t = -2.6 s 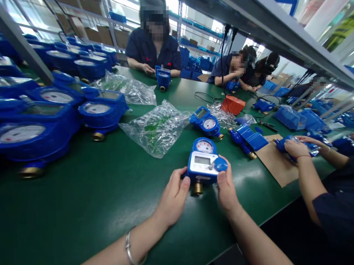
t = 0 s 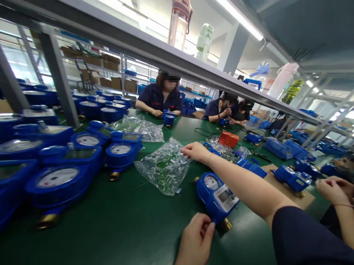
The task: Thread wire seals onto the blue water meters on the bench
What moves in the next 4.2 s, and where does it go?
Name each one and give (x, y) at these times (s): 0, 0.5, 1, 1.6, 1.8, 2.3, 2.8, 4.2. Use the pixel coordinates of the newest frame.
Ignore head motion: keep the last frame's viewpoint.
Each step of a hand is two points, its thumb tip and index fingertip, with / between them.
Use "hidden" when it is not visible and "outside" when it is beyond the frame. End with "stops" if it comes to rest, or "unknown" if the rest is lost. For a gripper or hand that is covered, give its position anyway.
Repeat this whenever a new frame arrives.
blue water meter: (216, 197) (216, 197) (216, 197) (216, 197) (216, 197) (227, 190) (233, 185) (231, 184)
green wire seal: hidden hidden hidden (208, 167) (234, 165) (274, 205) (280, 194) (265, 188)
left hand: (214, 223)/(214, 228) (212, 221)/(212, 221) (216, 235)/(218, 237) (210, 220)/(212, 214) (213, 217)/(212, 210) (226, 220)/(222, 191) (233, 216)/(231, 196) (230, 216)/(231, 207)
right hand: (182, 150)/(183, 155) (181, 151)/(182, 153) (159, 183)/(163, 179) (214, 149)/(218, 152) (240, 157)/(240, 160) (278, 206)/(275, 208) (284, 196)/(281, 197) (268, 188)/(267, 190)

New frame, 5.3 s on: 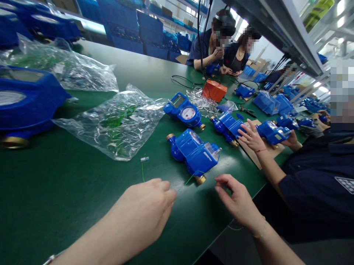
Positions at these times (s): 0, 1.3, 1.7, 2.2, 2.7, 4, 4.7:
green wire seal: (185, 183) (200, 186) (200, 188) (198, 189) (196, 189) (197, 194) (196, 196)
left hand: (174, 202)/(168, 213) (190, 193)/(187, 200) (190, 193)/(186, 200) (190, 193)/(188, 198) (190, 195)/(187, 200) (197, 192)/(196, 200) (197, 191)/(196, 201)
right hand: (219, 189)/(215, 182) (207, 190)/(209, 183) (205, 192)/(207, 184) (201, 198)/(207, 187) (198, 199)/(201, 184) (203, 205)/(215, 180) (196, 204)/(196, 197)

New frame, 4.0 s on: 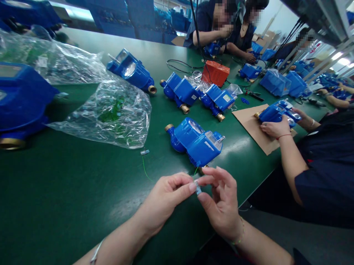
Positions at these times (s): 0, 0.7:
right hand: (204, 199)/(217, 173) (198, 196)/(197, 190)

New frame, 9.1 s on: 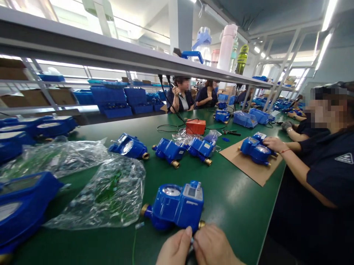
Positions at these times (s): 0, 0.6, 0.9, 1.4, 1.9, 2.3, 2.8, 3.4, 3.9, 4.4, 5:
blue water meter: (176, 206) (176, 206) (176, 206) (206, 195) (196, 224) (179, 235) (81, 259) outside outside (101, 259) outside
green wire seal: (192, 239) (196, 234) (196, 234) (196, 234) (190, 231) (183, 227) (170, 222) (178, 234) (178, 236) (178, 235) (171, 256)
left hand: (194, 226)/(198, 243) (195, 224)/(195, 251) (179, 221)/(178, 233) (206, 209)/(200, 192) (178, 258)/(175, 230) (155, 244)/(153, 215) (79, 224)/(105, 204) (95, 232)/(118, 212) (95, 232)/(119, 211) (94, 234)/(121, 211) outside/(111, 223)
right hand: (197, 242)/(194, 247) (199, 232)/(199, 248) (216, 220)/(211, 235) (225, 214)/(222, 210) (202, 235)/(195, 195) (194, 220)/(176, 202) (149, 206)/(135, 201) (155, 216)/(144, 205) (156, 217)/(146, 205) (156, 217)/(147, 205) (153, 235)/(145, 216)

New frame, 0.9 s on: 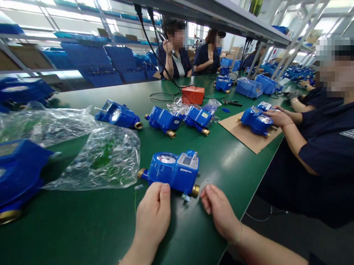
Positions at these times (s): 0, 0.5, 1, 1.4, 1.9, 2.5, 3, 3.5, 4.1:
blue water meter: (173, 171) (177, 167) (167, 191) (155, 195) (96, 206) (111, 213) (112, 213) (112, 211) (97, 228)
green wire seal: (186, 197) (186, 197) (178, 197) (169, 196) (149, 195) (159, 207) (159, 209) (160, 208) (151, 229)
left hand: (168, 188)/(169, 197) (197, 177)/(191, 162) (168, 218)/(163, 196) (138, 213)/(137, 185) outside/(63, 178) (42, 213)/(87, 185) (40, 214)/(89, 185) (42, 215)/(92, 184) (50, 262)/(72, 199)
right hand: (206, 185)/(201, 197) (215, 180)/(213, 177) (192, 198)/(185, 164) (181, 189)/(164, 172) (115, 182)/(100, 175) (128, 191)/(118, 178) (128, 192)/(121, 178) (129, 192)/(122, 178) (126, 211)/(121, 189)

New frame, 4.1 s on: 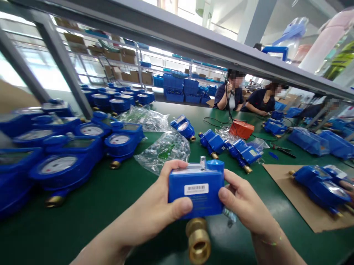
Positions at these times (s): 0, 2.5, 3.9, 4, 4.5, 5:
blue water meter: (196, 193) hidden (43, 255) (43, 255) (43, 255) hidden
blue water meter: (212, 142) (219, 138) (235, 198) stops
green wire seal: (184, 185) (184, 185) (184, 185) (184, 187) outside (251, 253)
left hand: (194, 194)/(190, 168) (233, 132)/(230, 133) (184, 203)/(180, 204) (185, 203)/(179, 202) outside outside
right hand: (220, 193)/(209, 176) (240, 166)/(239, 161) outside/(262, 262) outside outside outside/(271, 263)

